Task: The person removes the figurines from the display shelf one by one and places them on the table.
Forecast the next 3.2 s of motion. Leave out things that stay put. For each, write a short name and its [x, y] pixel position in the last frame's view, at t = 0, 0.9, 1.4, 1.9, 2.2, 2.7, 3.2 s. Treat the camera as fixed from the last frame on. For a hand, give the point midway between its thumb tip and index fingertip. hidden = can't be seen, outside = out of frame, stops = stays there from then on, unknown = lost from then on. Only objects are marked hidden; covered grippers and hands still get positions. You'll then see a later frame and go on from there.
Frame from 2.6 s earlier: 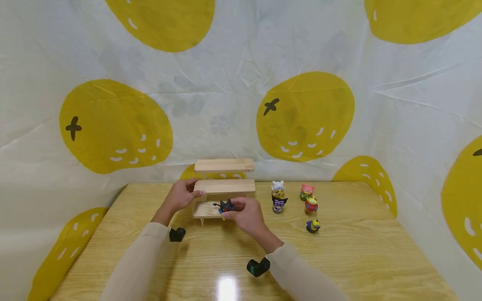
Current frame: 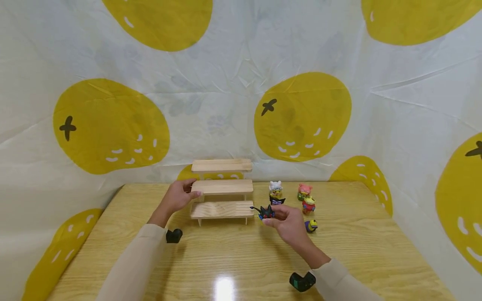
black and blue cat-like figurine with thin tail: [267, 213] [274, 215] [275, 216] stops
right hand: [270, 216] [277, 218] [279, 220] stops

